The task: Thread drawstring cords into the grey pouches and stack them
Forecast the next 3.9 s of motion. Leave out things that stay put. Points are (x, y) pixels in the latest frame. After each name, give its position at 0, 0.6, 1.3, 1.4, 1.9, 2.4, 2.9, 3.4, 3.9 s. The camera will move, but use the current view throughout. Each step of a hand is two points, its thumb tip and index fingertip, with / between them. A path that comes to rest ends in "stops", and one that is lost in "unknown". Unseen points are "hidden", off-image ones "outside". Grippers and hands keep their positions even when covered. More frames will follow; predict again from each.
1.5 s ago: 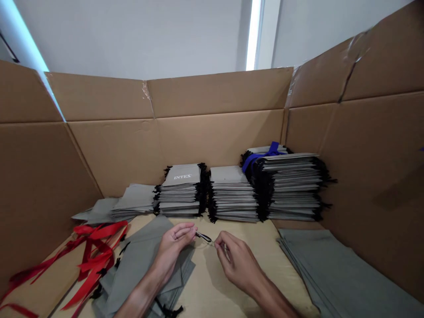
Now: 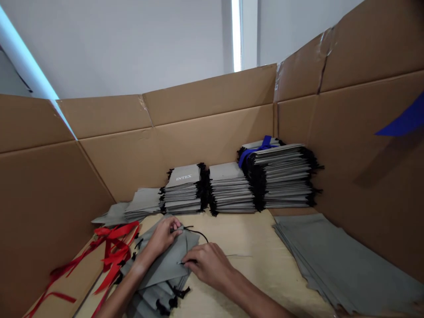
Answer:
grey fabric pouch: (170, 257) (190, 264) (196, 267) (197, 267) (203, 268) (195, 262) (204, 260) (207, 273) (212, 277)
black drawstring cord: (199, 234) (213, 234) (213, 236) (215, 236) (214, 238) (216, 233) (219, 233) (168, 251) (168, 255)
thin metal threading needle: (233, 255) (263, 232) (264, 236) (265, 237) (262, 239) (233, 227) (227, 230) (221, 230) hidden
left hand: (179, 231)/(179, 228) (207, 232)/(210, 238) (210, 237)/(212, 240) (212, 236)/(213, 239) (216, 239)/(218, 240) (207, 229)/(209, 232) (208, 231)/(212, 235) (211, 234)/(218, 235) (215, 236)/(223, 237)
right hand: (187, 265)/(180, 264) (220, 235)/(217, 234) (220, 237)/(214, 239) (221, 237)/(213, 237) (223, 236)/(216, 237) (231, 226)/(236, 229) (225, 228)/(221, 233) (219, 230)/(217, 235) (219, 230)/(215, 235)

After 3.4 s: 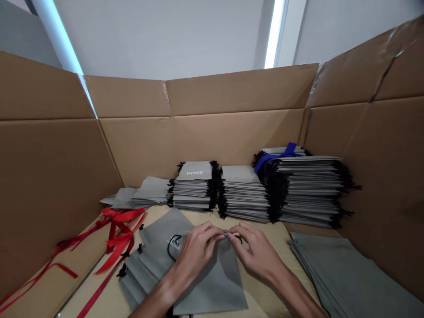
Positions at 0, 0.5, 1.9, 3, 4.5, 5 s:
grey fabric pouch: (213, 276) (217, 283) (222, 256) (227, 237) (227, 260) (227, 261)
black drawstring cord: (174, 245) (173, 249) (197, 220) (173, 216) (197, 220) (198, 226)
thin metal threading needle: (232, 234) hidden (202, 217) (214, 195) (202, 213) hidden
left hand: (221, 236)/(227, 239) (224, 239)/(233, 242) (196, 215)/(198, 214) (170, 198)/(175, 203) (195, 214)/(195, 213) (198, 217)/(196, 209)
right hand: (230, 233)/(227, 238) (230, 233)/(223, 237) (242, 221)/(241, 229) (249, 213)/(251, 223) (242, 221)/(248, 231) (244, 221)/(247, 232)

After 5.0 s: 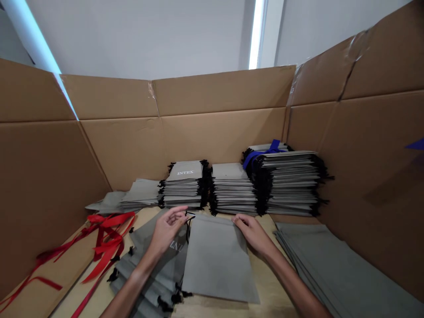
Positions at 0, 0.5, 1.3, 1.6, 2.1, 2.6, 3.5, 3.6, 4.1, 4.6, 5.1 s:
grey fabric pouch: (218, 257) (218, 257) (218, 251) (218, 252) (218, 254) (219, 255) (216, 253) (216, 255) (215, 253) (215, 249) (215, 248)
black drawstring cord: (189, 225) (190, 221) (191, 221) (191, 221) (190, 226) (190, 230) (184, 233) stops
right hand: (233, 217)/(236, 227) (233, 218)/(236, 228) (234, 216)/(239, 227) (234, 216)/(238, 227) (234, 217)/(236, 228) (234, 217)/(236, 228) (231, 224)/(233, 233) (232, 224)/(233, 233) (229, 224)/(229, 230) stops

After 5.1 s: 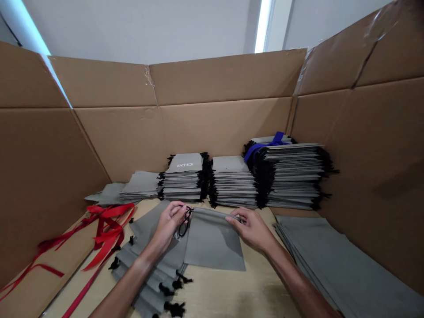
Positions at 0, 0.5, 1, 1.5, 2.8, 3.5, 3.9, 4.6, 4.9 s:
grey fabric pouch: (213, 238) (213, 238) (213, 240) (214, 243) (211, 244) (206, 244) (206, 245) (204, 239) (198, 235)
black drawstring cord: (185, 223) (185, 222) (189, 215) (187, 221) (188, 216) (179, 214) (179, 216) (229, 218) (224, 214)
left hand: (189, 206)/(184, 206) (191, 216)/(191, 204) (194, 214)/(194, 212) (190, 214)/(196, 210) (186, 215)/(195, 204) (193, 211)/(193, 210) (193, 211)/(193, 210) (189, 208)/(188, 207) (184, 205)/(183, 204)
right hand: (227, 216)/(228, 221) (227, 215)/(229, 220) (227, 217)/(229, 224) (228, 217)/(228, 224) (226, 217)/(234, 225) (223, 219)/(227, 223) (226, 214)/(229, 224) (233, 212)/(238, 221) (238, 209)/(242, 217)

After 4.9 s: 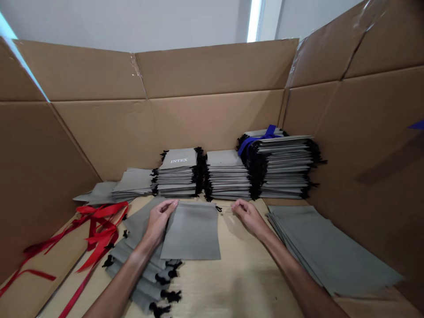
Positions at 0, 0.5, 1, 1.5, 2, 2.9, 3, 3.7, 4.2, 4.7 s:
grey fabric pouch: (193, 230) (187, 224) (183, 222) (185, 225) (185, 226) (203, 249) (203, 249) (206, 250) (212, 249) (212, 246)
black drawstring cord: (218, 208) (210, 200) (205, 200) (208, 198) (212, 201) (185, 211) (185, 210) (188, 210) (190, 211) (183, 206)
thin metal threading needle: (229, 208) (253, 196) (263, 194) (250, 170) (235, 212) hidden hidden hidden hidden hidden
left hand: (178, 201)/(178, 201) (171, 199)/(171, 197) (165, 198)/(165, 197) (167, 199)/(168, 197) (167, 198)/(170, 196) (191, 215)/(190, 206) (189, 213)/(188, 205) (187, 209)/(187, 209) (186, 208)/(187, 206) (173, 200)/(173, 201)
right hand: (231, 202)/(235, 210) (261, 193)/(266, 201) (274, 191)/(283, 199) (250, 189)/(247, 190) (241, 211)/(240, 218) (214, 219)/(212, 222) (215, 218)/(214, 222) (215, 218)/(217, 223) (218, 218)/(219, 221) (217, 215)/(220, 222)

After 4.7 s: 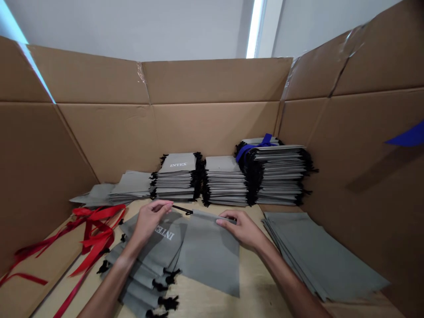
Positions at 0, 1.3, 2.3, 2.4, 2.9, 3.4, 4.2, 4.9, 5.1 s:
grey fabric pouch: (211, 250) (203, 253) (195, 244) (195, 243) (196, 251) (197, 252) (198, 264) (201, 268) (201, 267)
black drawstring cord: (183, 209) (222, 218) (216, 212) (216, 210) (221, 214) (216, 218) (213, 217) (212, 216) (208, 216)
left hand: (174, 203)/(173, 204) (202, 221)/(211, 215) (197, 217)/(203, 212) (197, 217)/(202, 212) (199, 219)/(201, 220) (202, 220)/(203, 218) (210, 219)/(209, 225) (212, 221)/(212, 227) (210, 218)/(211, 221)
right hand: (216, 219)/(218, 226) (219, 221)/(217, 219) (219, 212)/(220, 214) (220, 210)/(220, 212) (228, 209)/(228, 212) (215, 221)/(212, 217) (221, 219)/(212, 212) (217, 215)/(209, 209) (212, 219)/(206, 220)

